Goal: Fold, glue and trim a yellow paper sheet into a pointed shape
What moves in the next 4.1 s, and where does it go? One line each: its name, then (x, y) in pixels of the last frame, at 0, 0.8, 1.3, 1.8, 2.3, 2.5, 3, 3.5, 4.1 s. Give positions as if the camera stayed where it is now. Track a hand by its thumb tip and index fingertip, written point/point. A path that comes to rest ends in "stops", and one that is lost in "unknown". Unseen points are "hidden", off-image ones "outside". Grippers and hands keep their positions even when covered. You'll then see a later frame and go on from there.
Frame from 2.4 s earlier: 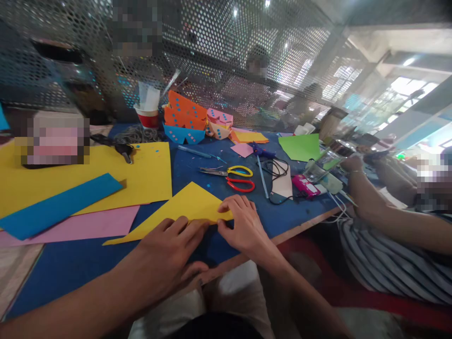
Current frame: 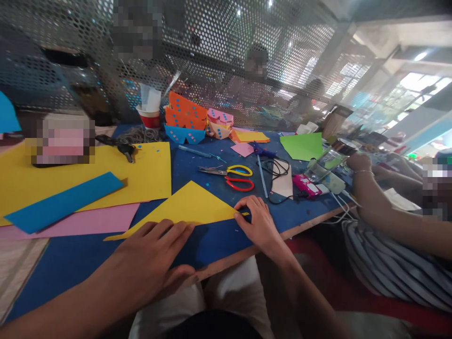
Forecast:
left hand: (190, 258)/(195, 228) (176, 269)/(179, 235) (156, 271)/(157, 239) (142, 266)/(143, 239) (122, 255)/(132, 241) (146, 239)/(160, 232) (170, 230)/(172, 231) (168, 227)/(171, 231) (169, 225)/(170, 230)
right hand: (239, 213)/(234, 211) (240, 213)/(235, 212) (241, 213)/(236, 212) (240, 212)/(236, 211) (240, 212)/(236, 212) (240, 212)/(235, 211) (237, 211)/(233, 214) (214, 218)/(214, 223) (214, 216)/(216, 221)

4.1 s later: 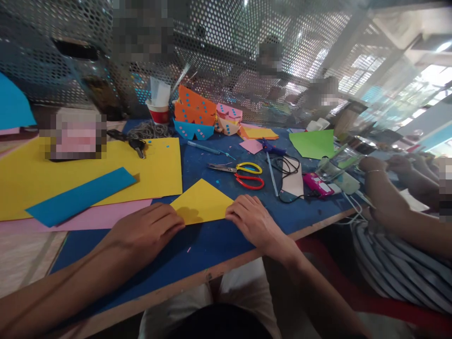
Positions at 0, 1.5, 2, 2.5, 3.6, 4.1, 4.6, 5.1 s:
left hand: (182, 222)/(182, 227) (168, 218)/(158, 223) (167, 219)/(156, 222) (167, 215)/(178, 224) (182, 242)/(195, 228) (184, 247)/(195, 228) (184, 246)/(194, 226) (186, 245)/(202, 225)
right hand: (225, 214)/(226, 219) (236, 210)/(234, 213) (238, 210)/(235, 211) (239, 210)/(234, 211) (238, 210)/(234, 211) (239, 208)/(235, 208) (245, 209)/(237, 208) (254, 209)/(239, 209)

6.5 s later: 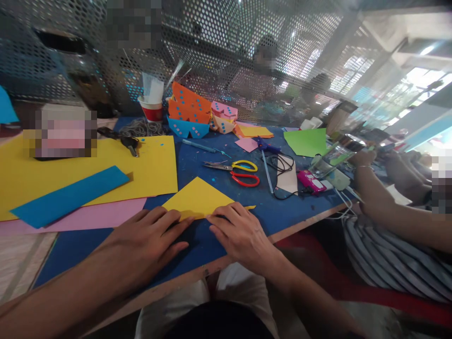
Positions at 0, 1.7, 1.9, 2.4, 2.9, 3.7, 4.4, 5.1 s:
right hand: (210, 226)/(204, 221) (231, 218)/(221, 218) (230, 218)/(221, 217) (226, 210)/(223, 215) (225, 210)/(223, 213) (229, 207)/(227, 212) (229, 208)/(228, 210) (236, 205)/(228, 206)

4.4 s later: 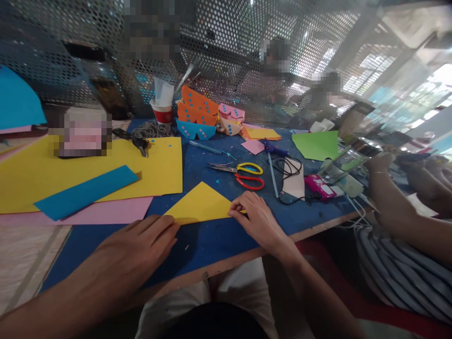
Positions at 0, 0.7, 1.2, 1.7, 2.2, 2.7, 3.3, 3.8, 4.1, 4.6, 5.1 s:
left hand: (162, 244)/(184, 232) (185, 248)/(195, 229) (186, 245)/(194, 229) (188, 246)/(195, 230) (186, 248)/(193, 225) (184, 247)/(195, 223) (196, 247)/(199, 225) (198, 244)/(206, 223) (194, 242)/(205, 227) (195, 246)/(204, 230) (194, 247)/(204, 224)
right hand: (232, 210)/(231, 213) (239, 207)/(232, 208) (204, 238)/(190, 230) (197, 238)/(193, 228) (235, 214)/(228, 216) (240, 213)/(234, 215) (240, 218)/(234, 213) (244, 220)/(235, 213) (219, 228)/(215, 215) (205, 233)/(204, 224) (225, 225)/(215, 222)

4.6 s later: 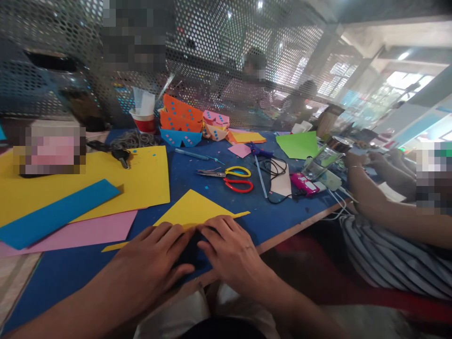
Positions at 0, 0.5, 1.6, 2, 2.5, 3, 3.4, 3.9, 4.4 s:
left hand: (187, 257)/(195, 239) (186, 259)/(196, 233) (188, 256)/(196, 233) (178, 263)/(184, 239) (148, 268)/(164, 245) (161, 239)/(163, 239) (162, 234)/(160, 242) (158, 225)/(157, 233) (146, 241)/(177, 239)
right hand: (197, 242)/(196, 233) (216, 231)/(206, 229) (227, 220)/(222, 220) (222, 218)/(220, 222) (224, 218)/(220, 221) (223, 218)/(222, 222) (223, 220)/(223, 224) (226, 214)/(226, 219) (225, 214)/(225, 218)

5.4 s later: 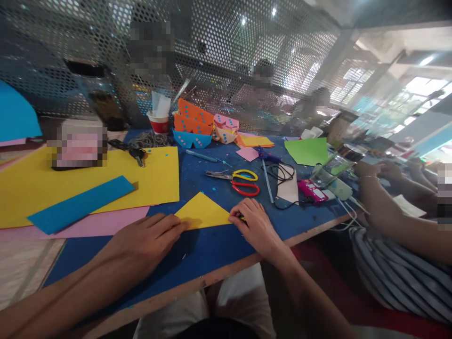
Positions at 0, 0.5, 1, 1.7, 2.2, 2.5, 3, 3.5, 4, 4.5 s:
left hand: (173, 235)/(189, 228) (182, 243)/(193, 227) (189, 247)/(197, 228) (190, 246)/(200, 228) (187, 245)/(198, 229) (186, 246)/(199, 228) (188, 250)/(198, 230) (187, 251)/(196, 231) (169, 267)/(176, 237) (157, 264)/(163, 239)
right hand: (231, 215)/(230, 219) (233, 215)/(231, 219) (234, 215)/(231, 219) (235, 214)/(232, 219) (206, 234)/(198, 234) (204, 235)/(198, 235) (223, 231)/(211, 228) (245, 223)/(235, 225) stops

